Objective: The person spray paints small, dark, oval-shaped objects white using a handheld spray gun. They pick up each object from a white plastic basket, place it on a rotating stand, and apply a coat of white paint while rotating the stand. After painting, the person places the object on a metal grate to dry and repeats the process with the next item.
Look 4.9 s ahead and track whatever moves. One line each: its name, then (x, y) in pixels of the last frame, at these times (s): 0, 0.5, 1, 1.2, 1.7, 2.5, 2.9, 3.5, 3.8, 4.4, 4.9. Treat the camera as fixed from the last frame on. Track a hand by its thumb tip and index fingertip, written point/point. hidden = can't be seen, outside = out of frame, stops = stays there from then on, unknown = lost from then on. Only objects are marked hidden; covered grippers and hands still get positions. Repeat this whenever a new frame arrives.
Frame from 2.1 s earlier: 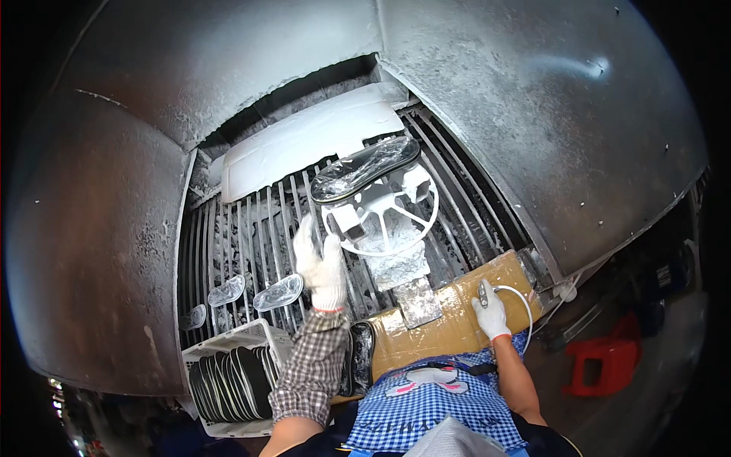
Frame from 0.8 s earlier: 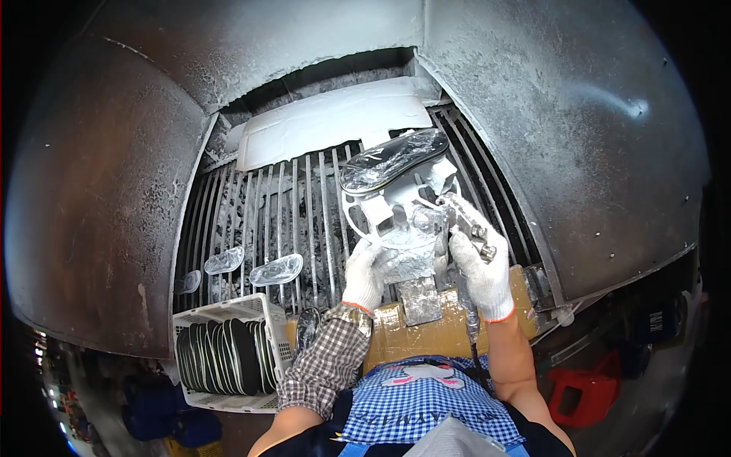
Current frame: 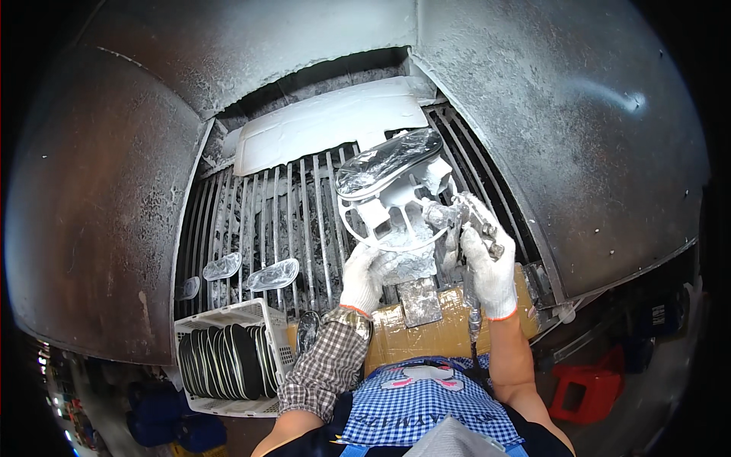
metal spray gun: (464, 215) (482, 211) (492, 205) (492, 210) (509, 207) (516, 233) (508, 243) (498, 244) (479, 248) (491, 216) (475, 232)
left hand: (372, 248)/(380, 236) (368, 247)/(375, 236) (359, 246)/(367, 236) (355, 244)/(363, 234) (340, 240)/(345, 232) (381, 250)/(391, 241) (355, 245)/(367, 237) (328, 230)/(337, 225) (320, 222)/(327, 217) (311, 210)/(317, 208) (372, 257)/(380, 248)
right hand: (462, 233)/(462, 202) (479, 225)/(485, 194) (489, 216)/(494, 187) (490, 221)/(495, 192) (507, 215)/(511, 189) (517, 247)/(518, 217) (514, 259)/(513, 227) (502, 259)/(500, 227) (482, 260)/(480, 225) (491, 226)/(490, 199) (473, 248)/(475, 213)

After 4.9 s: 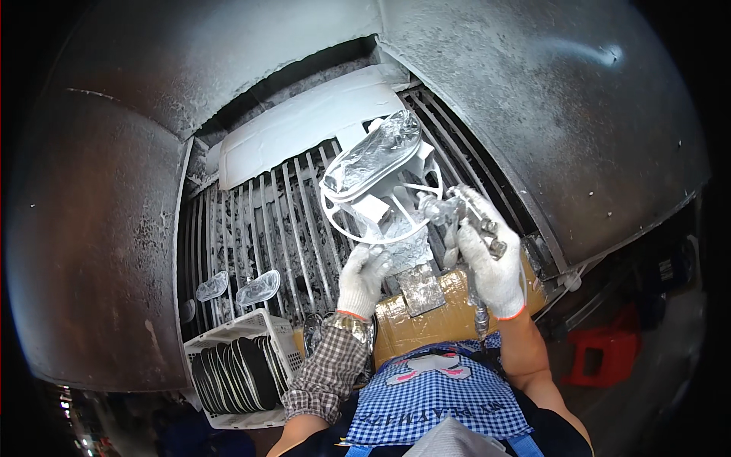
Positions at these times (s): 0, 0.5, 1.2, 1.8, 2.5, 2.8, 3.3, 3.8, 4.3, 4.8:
metal spray gun: (459, 213) (474, 200) (486, 205) (497, 202) (492, 222) (508, 217) (481, 230) (446, 225) (459, 202) (491, 235)
left hand: (363, 251)/(371, 242) (356, 250)/(367, 237) (334, 246)/(347, 233) (317, 238)/(327, 229) (380, 249)/(387, 233) (368, 250)/(379, 234) (339, 248)/(351, 232) (342, 251)/(353, 238) (349, 251)/(359, 234) (344, 245)/(355, 231)
right hand: (459, 230)/(458, 193) (474, 214)/(474, 182) (487, 216)/(487, 186) (497, 213)/(496, 184) (496, 242)/(494, 206) (511, 233)/(511, 200) (490, 248)/(484, 210) (450, 241)/(444, 202) (458, 215)/(458, 183) (482, 243)/(489, 220)

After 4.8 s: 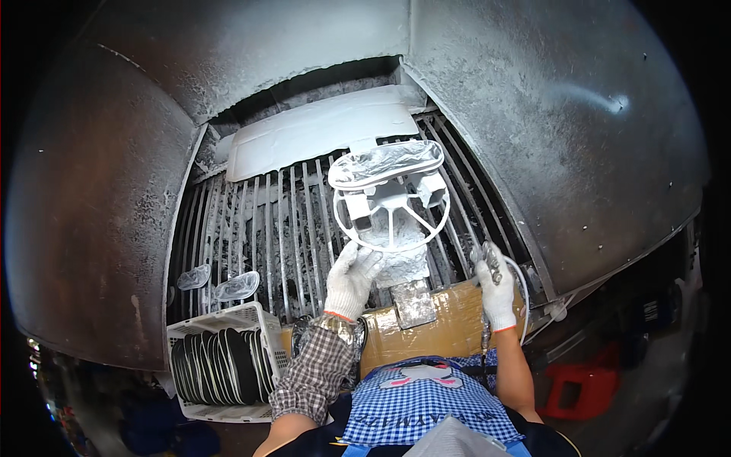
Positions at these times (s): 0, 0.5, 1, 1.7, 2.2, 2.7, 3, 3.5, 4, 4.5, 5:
metal spray gun: (489, 258) (480, 302) (484, 304) (484, 302) (488, 302) (489, 304) (487, 302) (479, 306) (474, 306) (446, 301) (430, 309)
plastic-masked black shoe sole: (386, 163) (386, 164) (388, 162) (285, 247) (312, 269) (288, 255) stops
plastic-masked black shoe sole: (302, 339) (302, 339) (302, 339) (302, 339) (302, 339) (302, 339) (302, 339) (302, 334) (397, 283) (427, 275) (429, 271)
left hand: (351, 250)/(362, 238) (397, 210)/(402, 200) (414, 169)/(414, 170) (287, 249)/(288, 239) (313, 267)/(316, 263) (308, 269)/(310, 269) (310, 322)/(311, 301) (297, 319)/(295, 315) (364, 297)/(368, 278) (382, 298)/(399, 279) (384, 299)/(398, 279)
right hand: (480, 264)/(489, 244) (470, 302)/(480, 290) (475, 302)/(483, 291) (474, 301)/(481, 290) (477, 303)/(483, 294) (477, 303)/(486, 293) (476, 302)/(484, 292) (471, 305)/(480, 292) (464, 309)/(477, 287) (438, 309)/(448, 275) (422, 318)/(428, 279)

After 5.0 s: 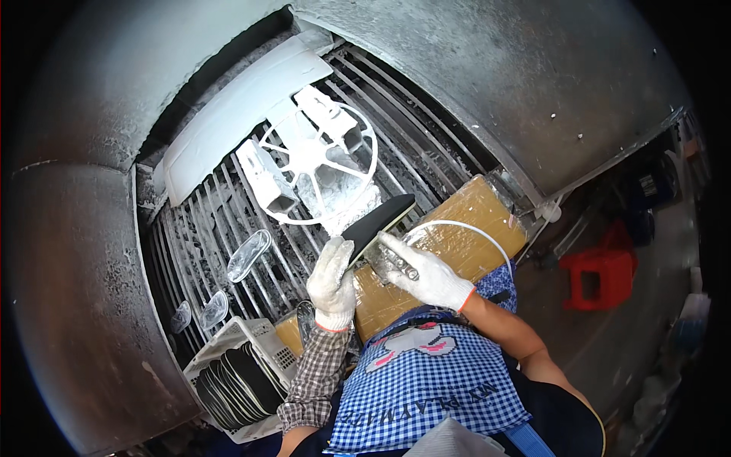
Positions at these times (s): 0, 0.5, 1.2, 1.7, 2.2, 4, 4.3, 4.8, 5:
metal spray gun: (396, 263) (432, 226) (444, 233) (445, 232) (444, 232) (401, 205) (328, 207) (352, 174) (366, 164)
plastic-masked black shoe sole: (376, 225) (367, 231) (262, 137) (266, 132) (270, 134) (262, 142) stops
left hand: (344, 269)/(348, 245) (336, 268)/(332, 248) (222, 160)/(218, 142) (229, 149)/(221, 140) (232, 152)/(231, 146) (297, 224)/(289, 216) (338, 227)/(334, 201) (334, 224)/(332, 199) (333, 225)/(332, 199)
right hand: (391, 275)/(382, 230) (424, 239)/(427, 201) (433, 241)/(438, 212) (434, 241)/(438, 214) (434, 241)/(437, 211) (400, 231)/(388, 183) (339, 239)/(320, 173) (359, 200)/(349, 154) (369, 187)/(362, 145)

